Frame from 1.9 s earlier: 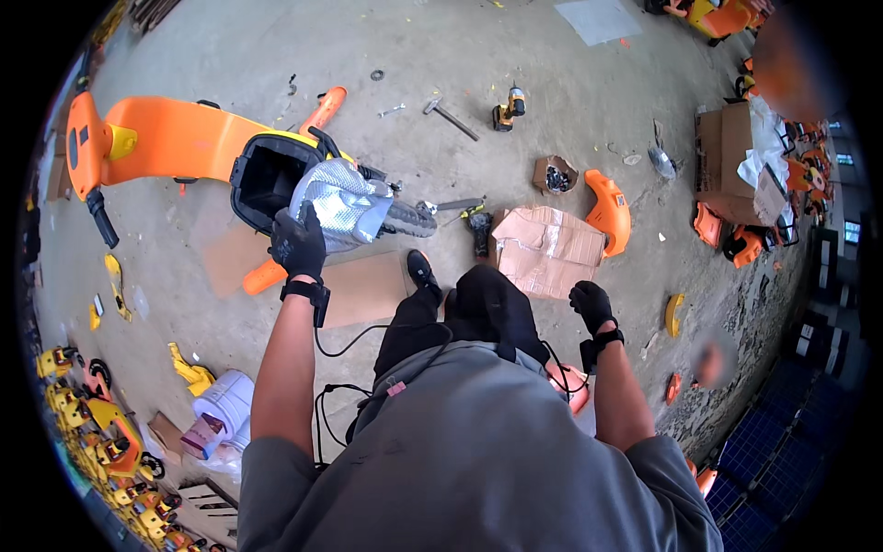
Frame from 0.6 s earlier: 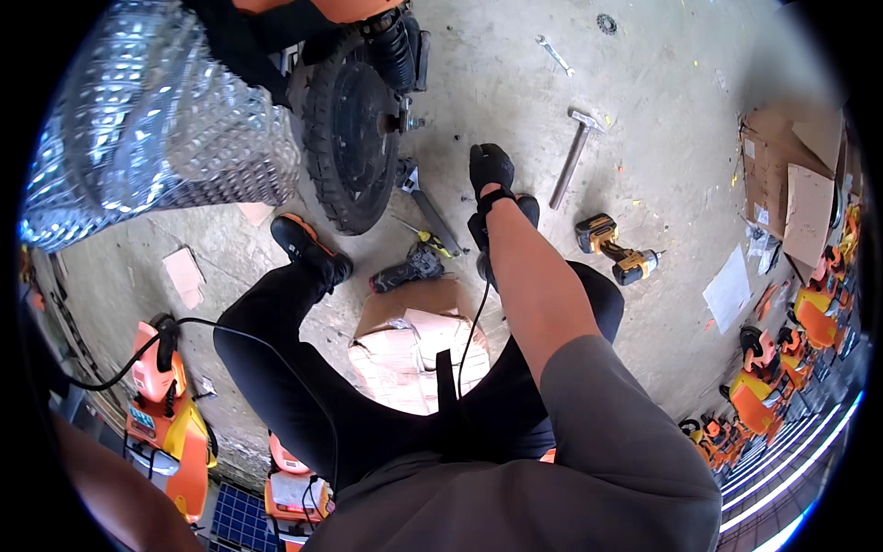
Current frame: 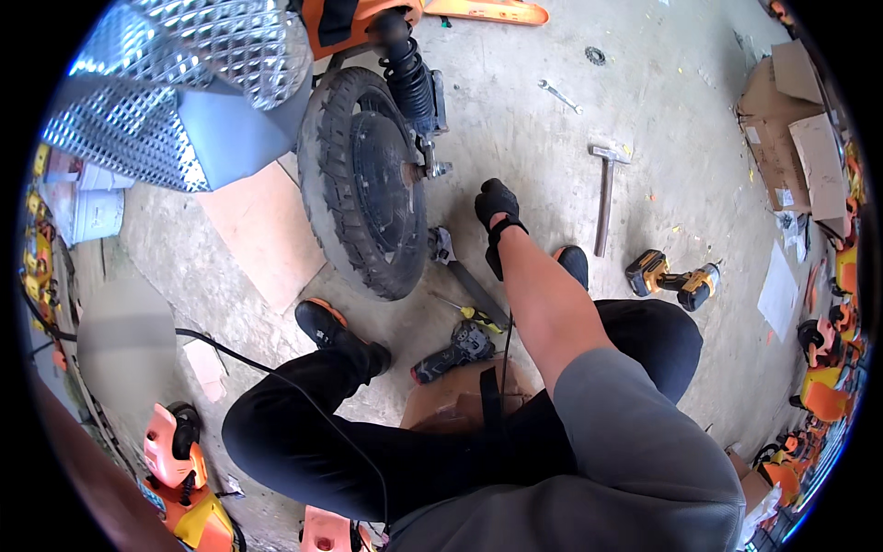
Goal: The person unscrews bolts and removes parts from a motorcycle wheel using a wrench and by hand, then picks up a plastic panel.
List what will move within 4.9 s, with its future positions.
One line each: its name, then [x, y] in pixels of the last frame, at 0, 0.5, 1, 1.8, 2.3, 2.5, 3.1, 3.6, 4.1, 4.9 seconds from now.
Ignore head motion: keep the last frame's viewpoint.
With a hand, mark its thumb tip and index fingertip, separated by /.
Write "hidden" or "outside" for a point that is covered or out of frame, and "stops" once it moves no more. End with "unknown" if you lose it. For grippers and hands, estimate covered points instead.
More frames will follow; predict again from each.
small metal nut: hidden [469, 206] [319, 272] [340, 258] [296, 273] [269, 263] hidden hidden hidden hidden
right hand: [482, 193]/[485, 193] [469, 199]/[470, 191] [332, 280]/[314, 253] [345, 258]/[343, 248] [314, 273]/[310, 257] [279, 269]/[272, 251] [307, 265]/[307, 271] [410, 167]/[416, 165] [424, 168]/[431, 161] [349, 229]/[349, 152]

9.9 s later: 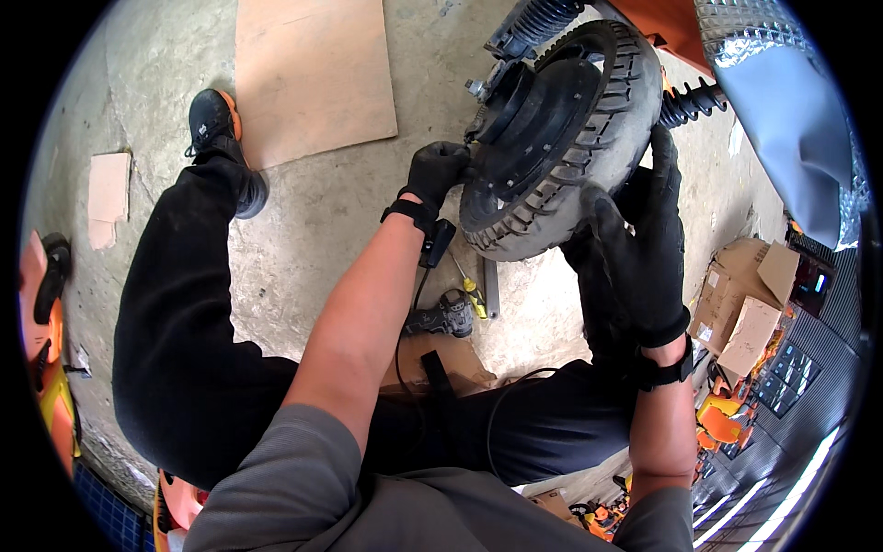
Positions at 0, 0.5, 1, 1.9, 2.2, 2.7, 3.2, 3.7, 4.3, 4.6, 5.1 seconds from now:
left hand: [463, 151]/[465, 152] [459, 147]/[463, 149] [461, 151]/[466, 152] [440, 128]/[454, 142] [425, 119]/[450, 136] [422, 114]/[451, 135] [427, 114]/[458, 142] [442, 127]/[462, 148] [468, 149]/[464, 149] [467, 151]/[471, 153] [462, 150]/[472, 152]

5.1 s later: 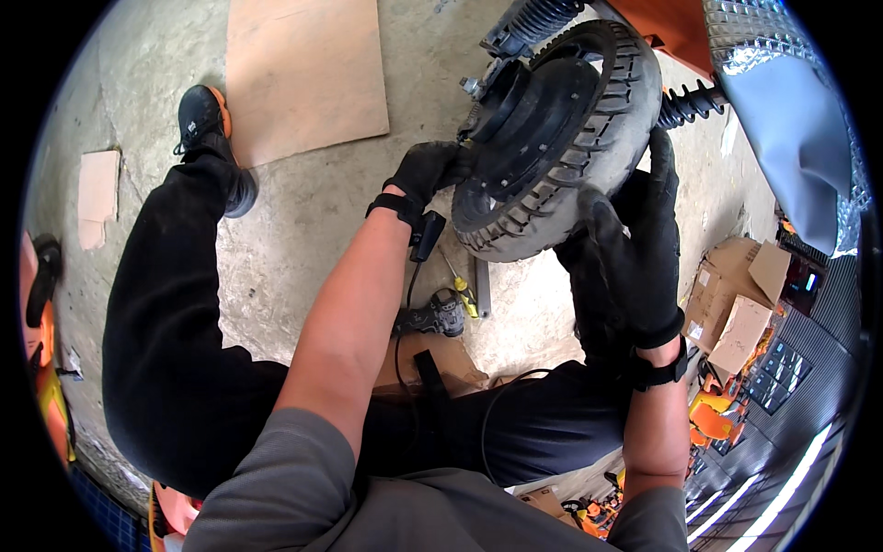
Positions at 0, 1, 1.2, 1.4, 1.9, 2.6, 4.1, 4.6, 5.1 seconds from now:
left hand: [455, 148]/[465, 150] [458, 144]/[451, 150] [452, 140]/[465, 147] [450, 140]/[456, 149] [455, 139]/[464, 148] [458, 145]/[465, 155] [463, 151]/[457, 152] [455, 146]/[444, 150] [386, 171]/[380, 173]
right hand: [596, 198]/[657, 130] [595, 201]/[656, 135] [589, 202]/[656, 138] [596, 198]/[653, 134] [587, 200]/[653, 135] [597, 198]/[656, 133] [596, 197]/[653, 133] [580, 208]/[649, 144] [774, 401]/[776, 380]

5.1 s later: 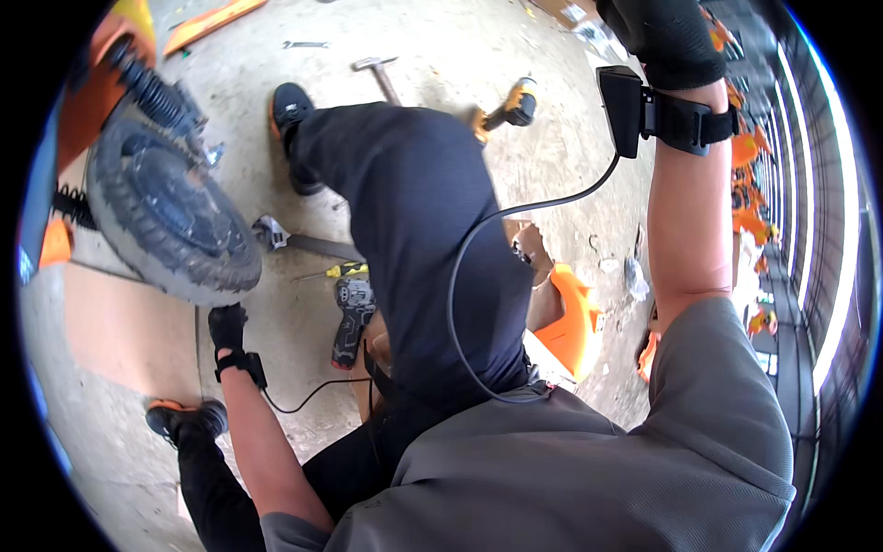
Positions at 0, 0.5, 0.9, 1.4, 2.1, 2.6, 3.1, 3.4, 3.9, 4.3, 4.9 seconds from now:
metal socket bit: hidden hidden hidden hidden [547, 195] [124, 339] [212, 277] [211, 262] [209, 255] stops
left hand: [228, 299]/[231, 302] [208, 329]/[210, 331] [216, 336]/[220, 346] [217, 334]/[223, 339] [208, 311]/[210, 306] [138, 357]/[153, 315] [213, 288]/[218, 279] [217, 275]/[219, 262] [216, 269]/[218, 256] [213, 268]/[220, 254] [216, 263]/[218, 261]
right hand: outside [523, 238]/[519, 244] [505, 263]/[503, 264] [488, 251]/[488, 247] [539, 206]/[530, 188] [141, 354]/[131, 335] [127, 256]/[109, 206] [144, 248]/[111, 200] [144, 237]/[110, 202] stops

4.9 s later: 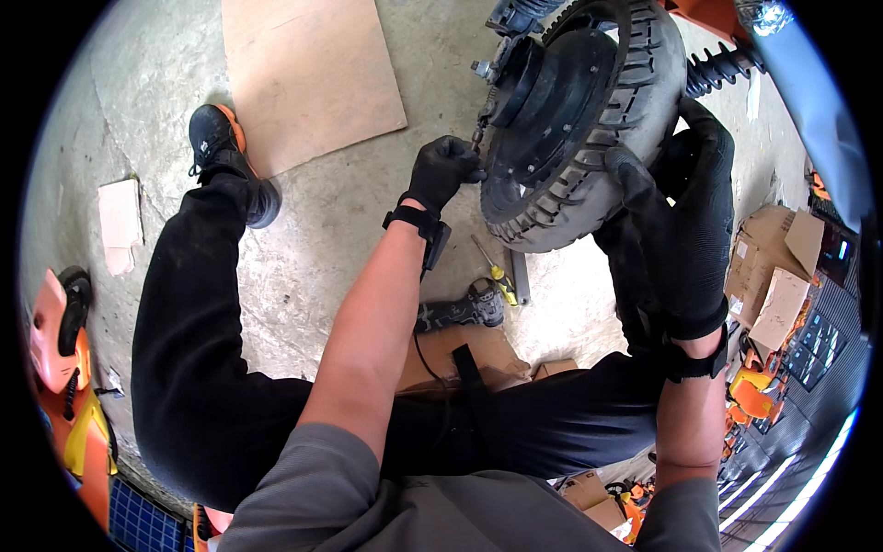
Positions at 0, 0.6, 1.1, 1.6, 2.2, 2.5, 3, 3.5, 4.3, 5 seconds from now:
left hand: [473, 154]/[474, 154] [476, 140]/[487, 146] [481, 134]/[487, 139] [488, 139]/[473, 145] [485, 136]/[493, 146] [482, 134]/[485, 141] [489, 135]/[483, 142] [482, 143]/[493, 140] [479, 131]/[489, 135] [471, 129]/[468, 126]
right hand: [633, 162]/[671, 110] [633, 162]/[670, 110] [629, 162]/[669, 106] [626, 158]/[670, 105] [612, 158]/[673, 112] [631, 158]/[672, 107] [629, 158]/[671, 110] [612, 157]/[674, 108] [614, 156]/[673, 108] [597, 154]/[680, 113]

